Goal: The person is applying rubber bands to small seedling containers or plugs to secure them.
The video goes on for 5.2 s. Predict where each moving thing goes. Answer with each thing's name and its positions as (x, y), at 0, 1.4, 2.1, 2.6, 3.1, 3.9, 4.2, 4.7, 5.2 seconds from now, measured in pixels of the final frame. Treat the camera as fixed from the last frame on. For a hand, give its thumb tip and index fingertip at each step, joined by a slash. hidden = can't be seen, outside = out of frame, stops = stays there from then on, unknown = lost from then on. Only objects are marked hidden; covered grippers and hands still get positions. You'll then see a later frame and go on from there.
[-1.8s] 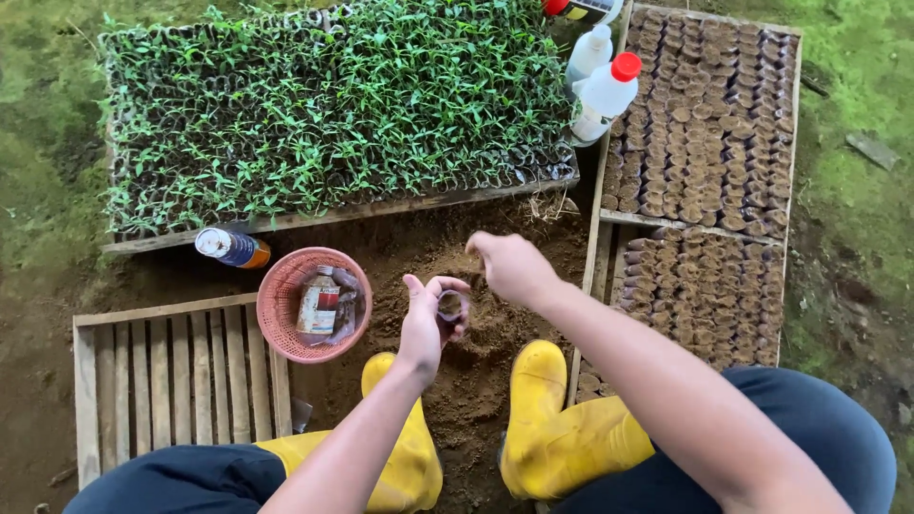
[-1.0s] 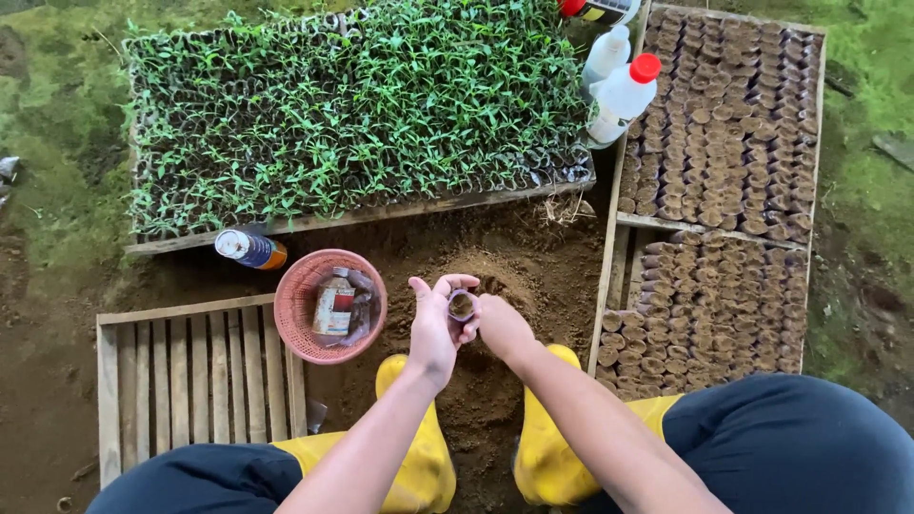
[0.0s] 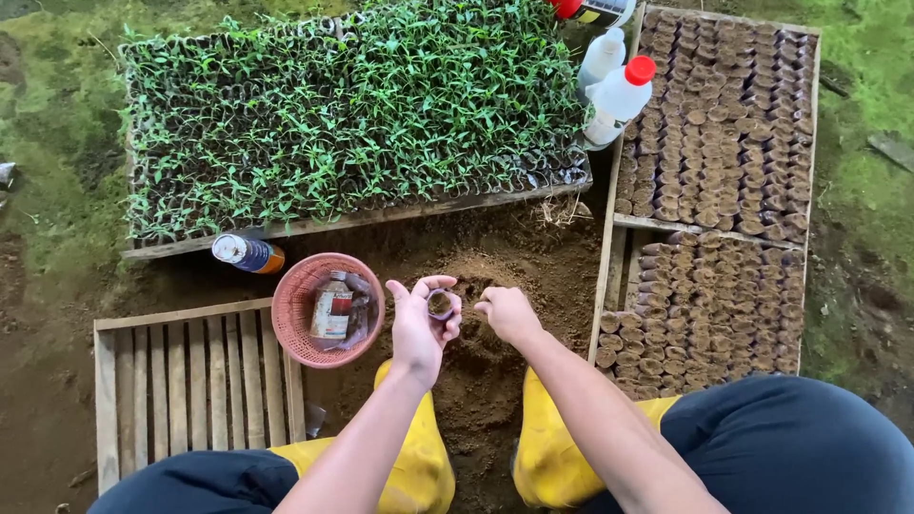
right hand: (476, 303)/(481, 308) (462, 307)/(472, 308) (483, 304)/(481, 308) (473, 302)/(491, 309) (473, 305)/(478, 306) (477, 307)/(476, 310) (472, 301)/(481, 304) (475, 300)/(491, 304) (472, 341)/(467, 309)

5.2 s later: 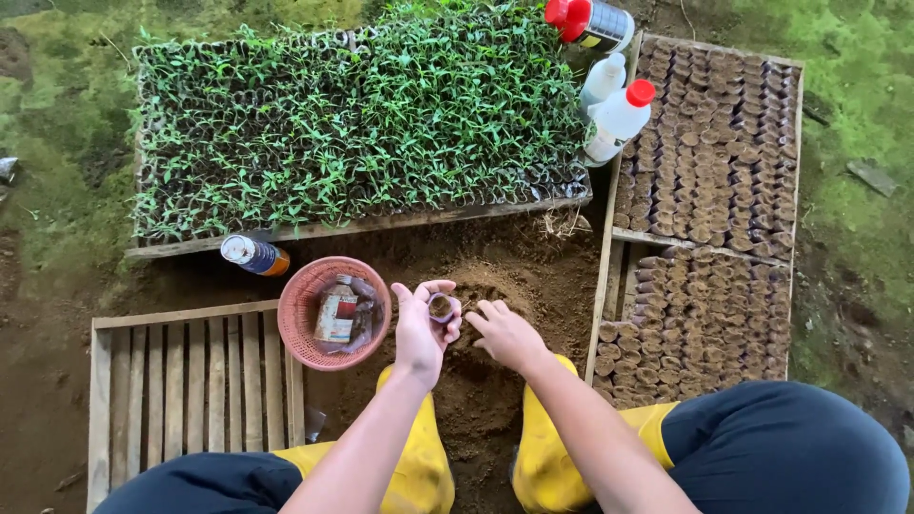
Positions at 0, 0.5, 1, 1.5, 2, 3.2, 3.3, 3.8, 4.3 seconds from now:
small soil-filled plastic seedling bag: (441, 307) (447, 310) (461, 316) (466, 316) (473, 323) (490, 325) stops
left hand: (392, 283)/(450, 285) (397, 284)/(456, 288) (412, 287)/(469, 294) (422, 287)/(476, 298) (429, 288)/(485, 301) (535, 344)/(513, 313) (531, 343)/(513, 314) (511, 345)/(515, 331) (514, 342)/(515, 333)
right hand: (475, 346)/(470, 315) (485, 324)/(478, 309) (508, 303)/(493, 291) (491, 312)/(485, 305) (486, 316)/(485, 321) (491, 328)/(496, 311) (490, 336)/(497, 313) (492, 330)/(501, 315) (494, 322)/(501, 316)

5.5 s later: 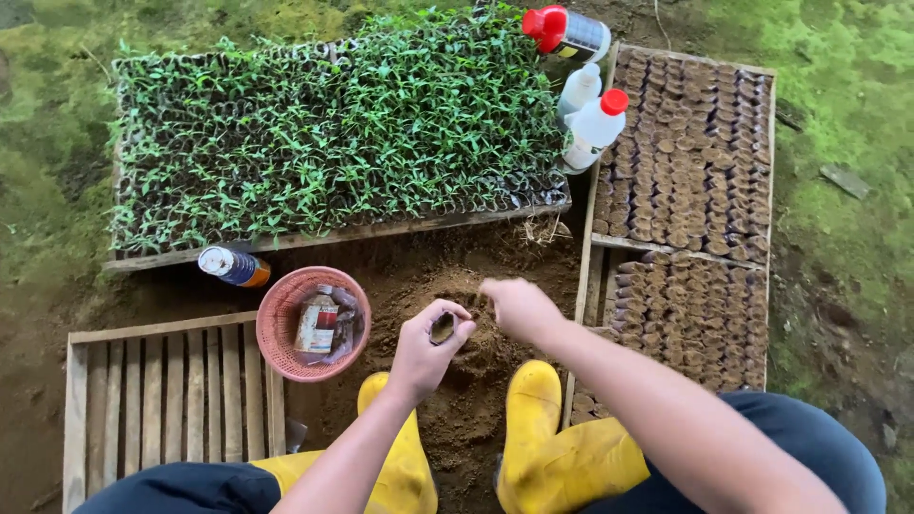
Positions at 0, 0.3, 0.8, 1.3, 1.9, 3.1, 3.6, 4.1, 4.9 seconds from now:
small soil-filled plastic seedling bag: (443, 327) (442, 327) (442, 331) (451, 329) (454, 327) (465, 334) (467, 336) (469, 341) (465, 322)
left hand: (471, 324)/(470, 317) (468, 323)/(468, 314) (468, 326)/(468, 319) (477, 326)/(476, 319) (476, 328)/(479, 318) (490, 339)/(494, 318) (487, 343)/(493, 326) (495, 354)/(502, 331) (480, 334)/(478, 309)
right hand: (493, 303)/(486, 306) (463, 335)/(472, 327) (469, 317)/(465, 312) (491, 311)/(485, 303) (468, 324)/(455, 320) (482, 317)/(479, 320) (475, 321)/(479, 307) (464, 345)/(471, 311) (471, 315)/(467, 294)

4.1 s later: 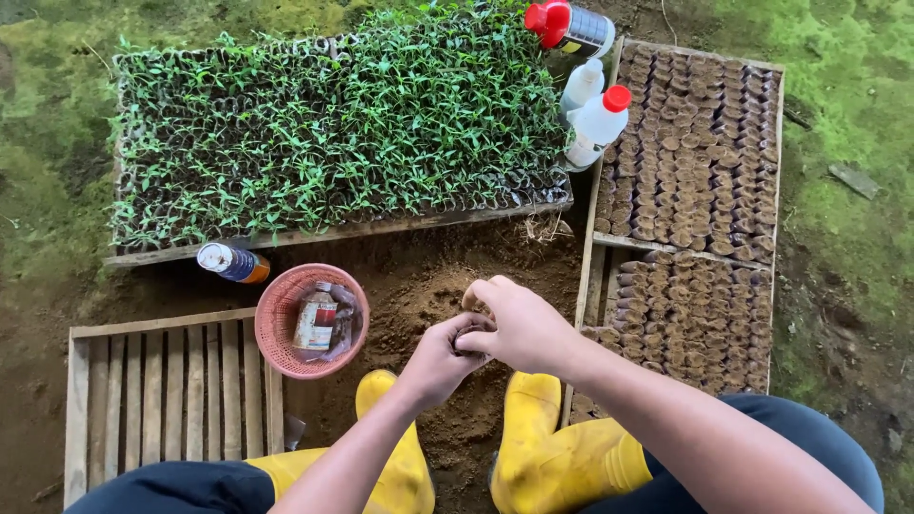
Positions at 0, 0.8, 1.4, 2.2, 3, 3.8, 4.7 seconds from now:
small soil-filled plastic seedling bag: (466, 340) (461, 320) (462, 314) (460, 317) (458, 309) (456, 308) (448, 302)
left hand: (492, 353)/(499, 330) (477, 333)/(474, 308) (482, 324)/(477, 297) (477, 327)/(475, 303) (478, 327)/(472, 295) (466, 321)/(468, 292) (454, 317)/(457, 288)
right hand: (459, 343)/(468, 309) (467, 313)/(464, 292) (456, 317)/(457, 290) (448, 313)/(455, 290) (454, 358)/(471, 331) (473, 318)/(473, 319) (501, 290)/(482, 286)

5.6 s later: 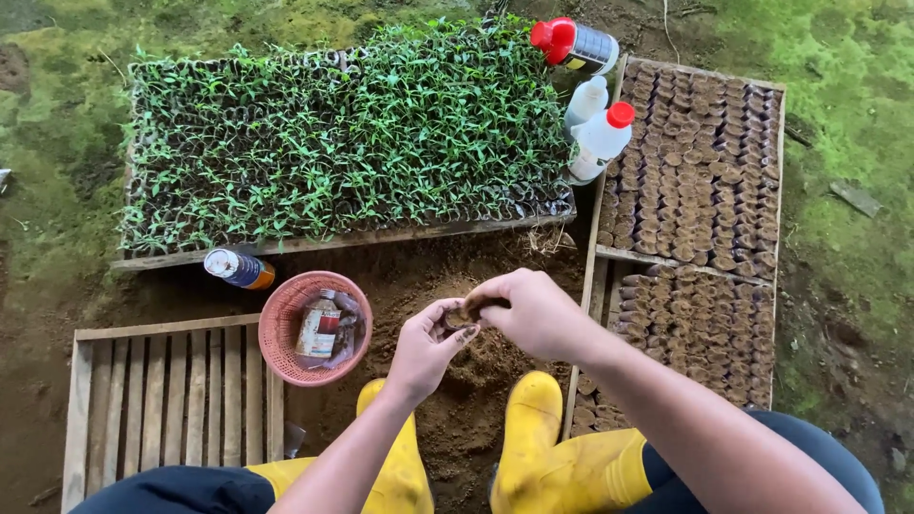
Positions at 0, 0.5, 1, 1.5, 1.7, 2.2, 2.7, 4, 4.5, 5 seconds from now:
small soil-filled plastic seedling bag: (460, 318) (464, 321) (464, 323) (468, 325) (465, 323) (465, 320) (468, 324) (469, 317) (471, 316) (479, 308)
left hand: (476, 330)/(471, 303) (480, 332)/(477, 305) (481, 339)/(477, 305) (481, 340)/(483, 307) (480, 338)/(480, 303) (480, 336)/(476, 307) (484, 338)/(485, 306) (483, 330)/(482, 302) (473, 328)/(472, 304) (445, 322)/(459, 305)
right hand: (482, 320)/(462, 311) (484, 308)/(463, 316) (477, 312)/(477, 309) (460, 331)/(478, 309) (465, 328)/(485, 304) (489, 303)/(472, 304) (459, 326)/(464, 297) (459, 326)/(461, 292) (461, 310)/(465, 290) (469, 302)/(473, 285)

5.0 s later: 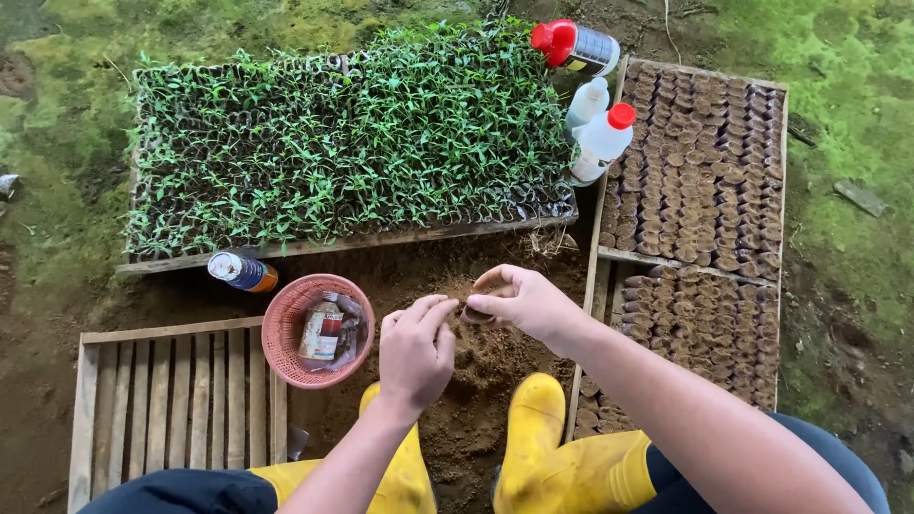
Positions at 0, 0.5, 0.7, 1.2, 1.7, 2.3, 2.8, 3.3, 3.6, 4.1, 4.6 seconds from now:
small soil-filled plastic seedling bag: (480, 310) (471, 321) (468, 323) (466, 323) (461, 318) (463, 322) (493, 302) (622, 264) (674, 253) (669, 263) (642, 272)
left hand: (446, 323)/(460, 307) (482, 334)/(480, 307) (484, 334)/(480, 309) (483, 336)/(478, 313) (478, 331)/(469, 306) (482, 335)/(475, 310) (475, 328)/(475, 291) (580, 258)/(589, 254) (634, 239)/(648, 244) (632, 242)/(640, 256) (630, 253)/(627, 266)
right hand: (470, 304)/(474, 286) (458, 319)/(463, 293) (457, 332)/(461, 297) (454, 313)/(459, 296) (482, 310)/(477, 307) (483, 316)/(482, 322) (509, 302)/(507, 307) (644, 258)/(637, 261) (694, 252)/(691, 253) (684, 265)/(681, 265) (654, 271)/(655, 272)

